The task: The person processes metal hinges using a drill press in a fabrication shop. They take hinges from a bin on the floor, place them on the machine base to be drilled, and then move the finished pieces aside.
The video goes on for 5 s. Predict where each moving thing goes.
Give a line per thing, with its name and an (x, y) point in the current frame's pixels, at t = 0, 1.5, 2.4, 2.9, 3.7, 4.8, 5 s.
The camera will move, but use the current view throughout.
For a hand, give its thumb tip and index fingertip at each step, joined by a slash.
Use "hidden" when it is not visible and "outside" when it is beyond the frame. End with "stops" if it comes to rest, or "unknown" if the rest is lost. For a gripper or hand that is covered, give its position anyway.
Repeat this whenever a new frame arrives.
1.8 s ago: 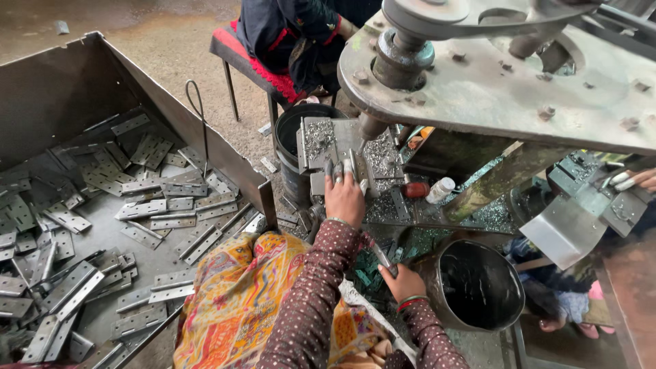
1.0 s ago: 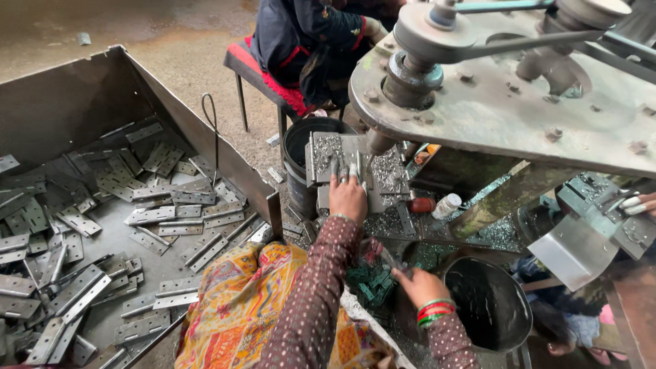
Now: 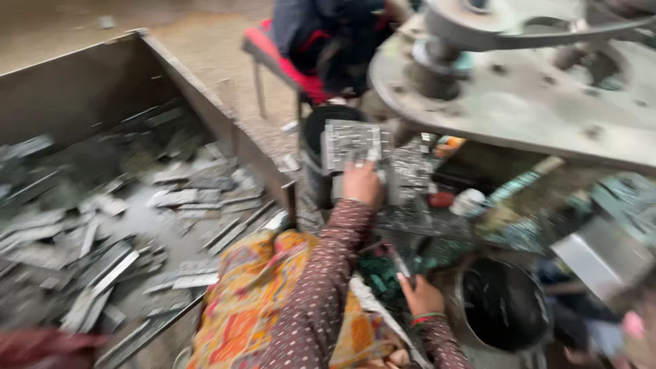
drill press feed lever: (399, 263) (408, 247) (407, 250) (406, 246) (398, 252) (398, 252) (402, 247)
steel hinge: (367, 146) (386, 132) (386, 132) (386, 132) (386, 132) (385, 112) (386, 116)
steel hinge: hidden (268, 176) (374, 182) (383, 169) (382, 160) (382, 148) (382, 149)
left hand: (375, 183)/(371, 189) (253, 209)/(259, 192) (381, 209)/(373, 188) (383, 190)/(381, 179) (383, 184)/(381, 176) (383, 171)/(378, 173) (381, 172)/(379, 172)
right hand: (400, 276)/(413, 286) (410, 260)/(428, 269) (406, 262)/(423, 269) (405, 259)/(425, 268) (399, 264)/(416, 272) (397, 264)/(410, 272) (406, 261)/(419, 270)

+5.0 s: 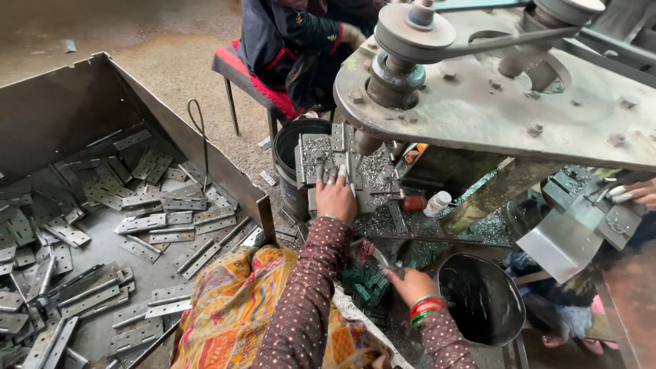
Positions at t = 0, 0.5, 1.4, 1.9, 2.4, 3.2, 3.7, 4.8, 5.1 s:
steel hinge: (346, 167) (344, 166) (354, 199) (335, 174) (338, 192) (348, 180) (340, 166) (347, 171) (346, 173)
left hand: (348, 189)/(346, 189) (346, 193)/(344, 196) (355, 237)/(353, 228) (358, 189)/(356, 185) (351, 213)/(327, 197) (355, 205)/(350, 195) (332, 195)/(329, 192) (350, 196)/(347, 194) (349, 201)/(346, 200)
right hand: (386, 271)/(400, 277) (383, 281)/(403, 291) (391, 261)/(403, 278) (389, 263)/(403, 283) (391, 262)/(403, 280) (392, 265)/(407, 280) (390, 274)/(400, 285) stops

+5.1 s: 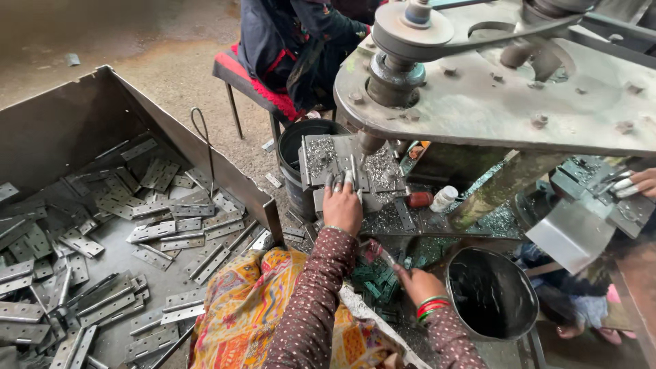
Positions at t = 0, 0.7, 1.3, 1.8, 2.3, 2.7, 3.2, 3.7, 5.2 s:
steel hinge: (351, 170) (351, 162) (349, 154) (350, 151) (350, 151) (350, 151) (350, 151) (350, 151) (345, 140)
steel hinge: hidden hidden hidden hidden (85, 325) (119, 318) (233, 215) (342, 195) (350, 172)
left hand: (355, 198)/(351, 198) (352, 190)/(351, 193) (353, 188)/(351, 191) (351, 215)/(347, 210) (94, 327)/(79, 309) (125, 330)/(120, 316) (212, 259)/(218, 232) (333, 208)/(327, 185) (356, 195)/(354, 197)
right hand: (396, 265)/(412, 281) (403, 261)/(417, 280) (403, 260)/(417, 278) (400, 268)/(407, 282) (381, 250)/(395, 271) (395, 252)/(409, 266) (402, 265)/(411, 284) stops

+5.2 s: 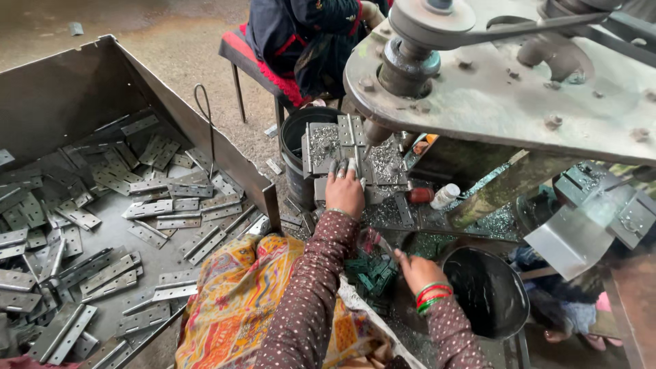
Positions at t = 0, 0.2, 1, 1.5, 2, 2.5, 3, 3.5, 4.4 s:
steel hinge: (354, 162) (353, 158) (352, 153) (348, 139) (352, 138) (366, 186) (349, 163) (347, 183) (356, 166)
left hand: (359, 185)/(356, 187) (357, 182)/(354, 183) (352, 178)/(351, 181) (349, 165)/(349, 166) (350, 167)/(349, 168) (364, 215)/(360, 204) (369, 183)/(366, 179) (356, 209)/(340, 195) (359, 191)/(355, 180)
right hand: (401, 258)/(411, 274) (394, 266)/(403, 276) (400, 259)/(405, 280) (395, 258)/(405, 274) (393, 267)/(397, 278) (399, 250)/(406, 269) (397, 254)/(403, 275) stops

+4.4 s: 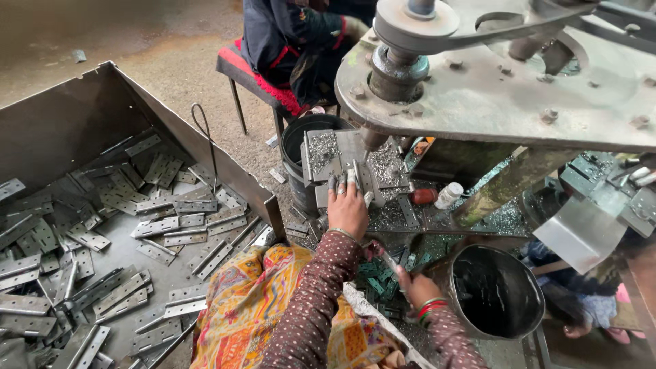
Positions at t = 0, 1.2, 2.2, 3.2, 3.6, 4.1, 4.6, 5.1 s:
drill press feed lever: (388, 261) (393, 257) (396, 247) (413, 257) (396, 260) (394, 257) (392, 260) (392, 253)
steel hinge: (355, 175) (351, 158) (352, 153) (352, 153) (352, 153) (352, 153) (350, 142) (351, 138)
steel hinge: (122, 293) (122, 293) (84, 319) (164, 265) (328, 202) (365, 197) (356, 177) (354, 171)
left hand: (359, 199)/(354, 189) (357, 191)/(355, 192) (129, 306)/(122, 295) (182, 271)/(169, 266) (335, 216)/(338, 197) (369, 226)/(364, 213) (359, 195)/(353, 180) (358, 193)/(355, 194)
right hand: (402, 266)/(411, 282) (407, 259)/(416, 278) (404, 249)/(415, 271) (423, 258)/(434, 273) (406, 265)/(420, 279) (403, 264)/(416, 277) (399, 268)/(412, 285) (405, 264)/(417, 281)

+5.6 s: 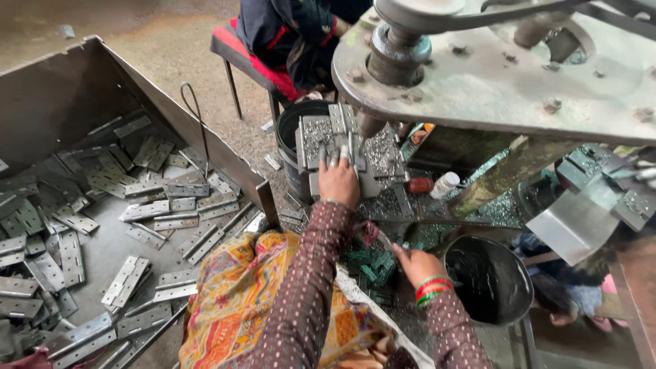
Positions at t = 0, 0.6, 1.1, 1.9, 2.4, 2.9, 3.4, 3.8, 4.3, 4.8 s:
steel hinge: (348, 149) (348, 140) (349, 143) (343, 169) (361, 183) (354, 163) (351, 153) (350, 145) (346, 131) (335, 147)
left hand: (350, 175)/(349, 174) (349, 172)/(349, 176) (350, 172)/(350, 172) (350, 184)/(352, 172) (361, 212)/(357, 196) (357, 188)/(353, 178) (353, 175)/(352, 173) (352, 167)/(351, 169) (350, 167)/(350, 170) (320, 217)/(318, 201)

